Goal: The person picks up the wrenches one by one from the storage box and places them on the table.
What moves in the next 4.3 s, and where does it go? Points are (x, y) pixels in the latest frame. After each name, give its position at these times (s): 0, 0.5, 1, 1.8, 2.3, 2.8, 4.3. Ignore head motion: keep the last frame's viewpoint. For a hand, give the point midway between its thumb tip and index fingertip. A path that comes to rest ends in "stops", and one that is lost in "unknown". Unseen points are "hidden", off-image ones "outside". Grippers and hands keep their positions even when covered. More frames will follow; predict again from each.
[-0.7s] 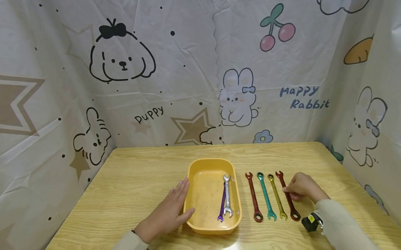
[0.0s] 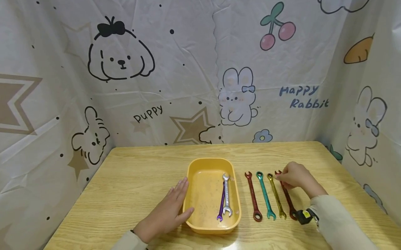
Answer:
silver open-end wrench: (226, 194) (226, 194) (226, 194) (226, 196) (221, 196) (218, 192) (226, 175)
right hand: (276, 180) (228, 172) (217, 175) (222, 183) (216, 182) (216, 184) (222, 166)

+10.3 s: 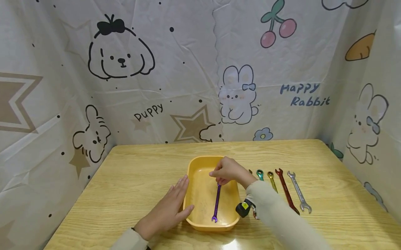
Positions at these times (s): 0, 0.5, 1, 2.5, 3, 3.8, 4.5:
purple combination wrench: (217, 201) (217, 201) (216, 201) (215, 197) (211, 189) (229, 172) (276, 172)
right hand: (211, 175) (216, 181) (216, 186) (211, 189) (207, 180) (224, 164) (269, 162)

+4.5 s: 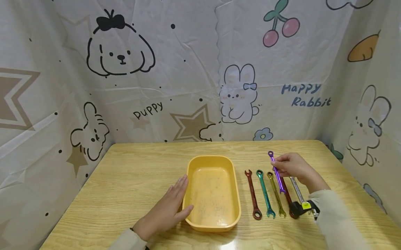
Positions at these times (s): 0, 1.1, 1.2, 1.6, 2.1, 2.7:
purple combination wrench: (277, 172) (308, 190) (310, 192) stops

